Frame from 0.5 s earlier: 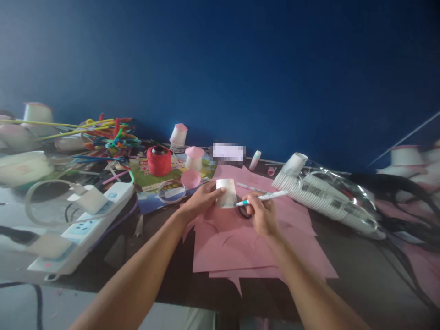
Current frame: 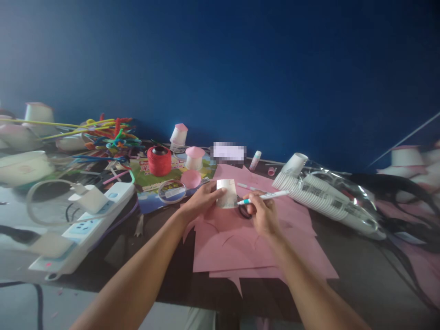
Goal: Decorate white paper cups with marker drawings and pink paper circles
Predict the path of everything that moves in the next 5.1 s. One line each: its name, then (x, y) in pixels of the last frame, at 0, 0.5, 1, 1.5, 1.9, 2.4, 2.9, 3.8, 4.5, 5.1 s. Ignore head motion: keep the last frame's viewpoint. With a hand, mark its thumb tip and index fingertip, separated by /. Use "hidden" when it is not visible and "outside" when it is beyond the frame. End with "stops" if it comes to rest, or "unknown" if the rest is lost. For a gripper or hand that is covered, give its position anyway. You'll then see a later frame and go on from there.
right hand: (250, 193)/(245, 199) (253, 193)/(248, 199) (250, 194)/(246, 200) (251, 193)/(247, 199) (257, 188)/(252, 194) (253, 189)/(247, 195) (251, 192)/(245, 198) stops

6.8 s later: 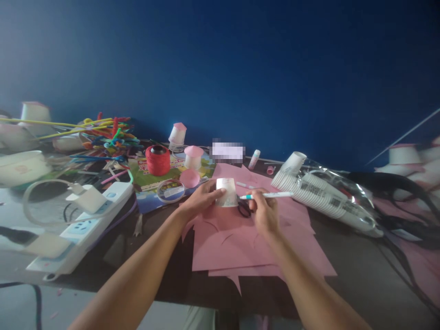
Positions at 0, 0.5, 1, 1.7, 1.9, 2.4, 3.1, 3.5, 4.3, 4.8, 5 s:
white paper cup: (226, 192) (228, 191) (234, 196) (237, 194) (240, 193) (240, 192) (231, 191) (208, 174) (234, 198) (231, 200) (228, 198)
white marker with teal band: (265, 195) (264, 197) (251, 201) (255, 198) (258, 198) (262, 198) (257, 201) (260, 197) (252, 201) (249, 204) (252, 201)
pink paper circle cone: (190, 179) (190, 179) (190, 179) (190, 179) (190, 179) (190, 179) (190, 179) (190, 179) (194, 181) (213, 166) (224, 172)
left hand: (226, 190)/(228, 187) (227, 189)/(229, 185) (232, 202)/(233, 183) (209, 178)/(208, 174) (211, 179)/(209, 174) (215, 185)/(218, 180) (229, 200)/(228, 182) (209, 182)/(204, 174) (195, 185)/(195, 174) (200, 169)/(195, 162) (210, 174)/(207, 169)
right hand: (254, 190)/(249, 196) (254, 185)/(252, 178) (238, 194)/(244, 178) (244, 191)/(249, 178) (250, 186)/(252, 176) (254, 187)/(254, 177) (243, 194)/(248, 178) (250, 188)/(253, 177) (239, 195)/(246, 179) stops

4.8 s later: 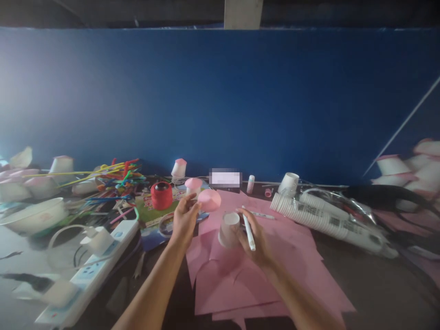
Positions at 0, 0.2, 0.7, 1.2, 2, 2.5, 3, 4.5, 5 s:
white paper cup: (230, 230) (228, 228) (225, 234) (225, 234) (230, 228) (227, 242) (229, 242) (224, 224) (225, 225)
white marker with teal band: (249, 232) (251, 229) (259, 229) (246, 236) (261, 227) (244, 229) (248, 228) (261, 231) (255, 230)
pink paper circle cone: (209, 200) (218, 206) (225, 218) (230, 224) (243, 217) (225, 224) (228, 227) (253, 271) (253, 271)
left hand: (200, 202)/(196, 195) (208, 206)/(206, 201) (216, 210)/(215, 204) (228, 217)/(226, 208) (230, 239)/(227, 213) (234, 240)/(229, 223) (230, 239)/(225, 222) (228, 232)/(224, 216) (228, 232)/(225, 218)
right hand: (236, 227)/(239, 210) (238, 227)/(240, 208) (243, 229)/(247, 203) (231, 237)/(237, 212) (247, 215)/(249, 203) (231, 226)/(231, 210) (235, 222)/(235, 210) (263, 232)/(249, 216) (264, 222)/(248, 211)

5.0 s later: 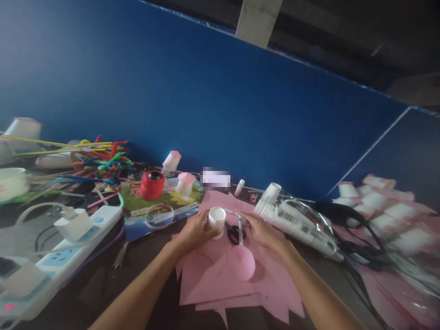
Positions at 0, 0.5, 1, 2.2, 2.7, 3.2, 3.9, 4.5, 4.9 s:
white marker with teal band: (241, 230) (237, 229) (249, 217) (231, 220) (232, 218) (235, 220) (236, 222) (250, 212) (236, 216)
white marker cap: hidden hidden hidden (204, 206) (213, 212) (221, 215) (221, 214) (239, 206) (232, 207)
left hand: (217, 229)/(215, 215) (217, 231)/(217, 214) (217, 230)/(211, 206) (204, 203)/(203, 200) (215, 211)/(214, 208) (217, 210)/(224, 211) (218, 210)/(224, 209) (221, 231)/(211, 203) (217, 230)/(217, 211)
right hand: (250, 224)/(237, 212) (238, 218)/(239, 212) (252, 209)/(254, 197) (225, 235)/(218, 226) (227, 234)/(220, 226) (230, 229)/(223, 237) (230, 227)/(222, 234) (242, 216)/(242, 213) (250, 204)/(249, 201)

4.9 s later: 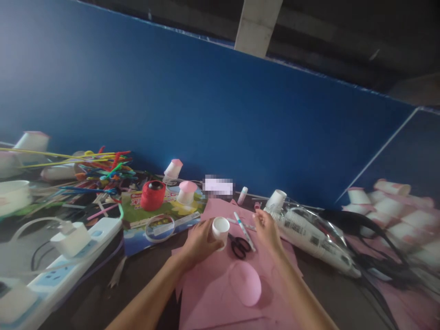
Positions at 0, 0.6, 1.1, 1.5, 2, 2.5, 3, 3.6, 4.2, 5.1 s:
white paper cup: (220, 233) (220, 232) (219, 233) (219, 233) (220, 233) (221, 233) (224, 235) (223, 237) (226, 241) (228, 241)
pink and white glue stick: (242, 196) (242, 196) (256, 204) (260, 219) (253, 213) (254, 217) (245, 221) (241, 228) (239, 228) (245, 224)
left hand: (220, 242)/(219, 221) (221, 244)/(219, 226) (220, 244)/(219, 226) (220, 242)/(219, 223) (220, 245)/(219, 225) (221, 245)/(219, 226) (224, 250)/(221, 228) (223, 250)/(223, 231) (228, 256)/(226, 236) (227, 256)/(227, 237)
right hand: (254, 213)/(254, 209) (241, 196)/(241, 199) (264, 199)/(261, 190) (269, 212)/(262, 202) (250, 216)/(254, 202) (256, 213)/(252, 212) (249, 216)/(243, 225) (238, 228)/(235, 230) (234, 232)/(233, 226) (238, 228)/(238, 222)

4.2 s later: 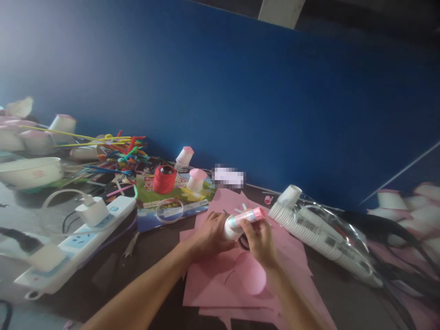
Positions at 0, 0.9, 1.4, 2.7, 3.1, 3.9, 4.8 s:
pink and white glue stick: (247, 217) (253, 215) (247, 220) (258, 213) (274, 210) (263, 214) (258, 214)
right hand: (241, 221)/(240, 216) (245, 218)/(246, 212) (243, 222)/(241, 223) (256, 209)/(253, 212) (269, 205)/(266, 209) (262, 209)/(258, 215) (257, 209)/(256, 214)

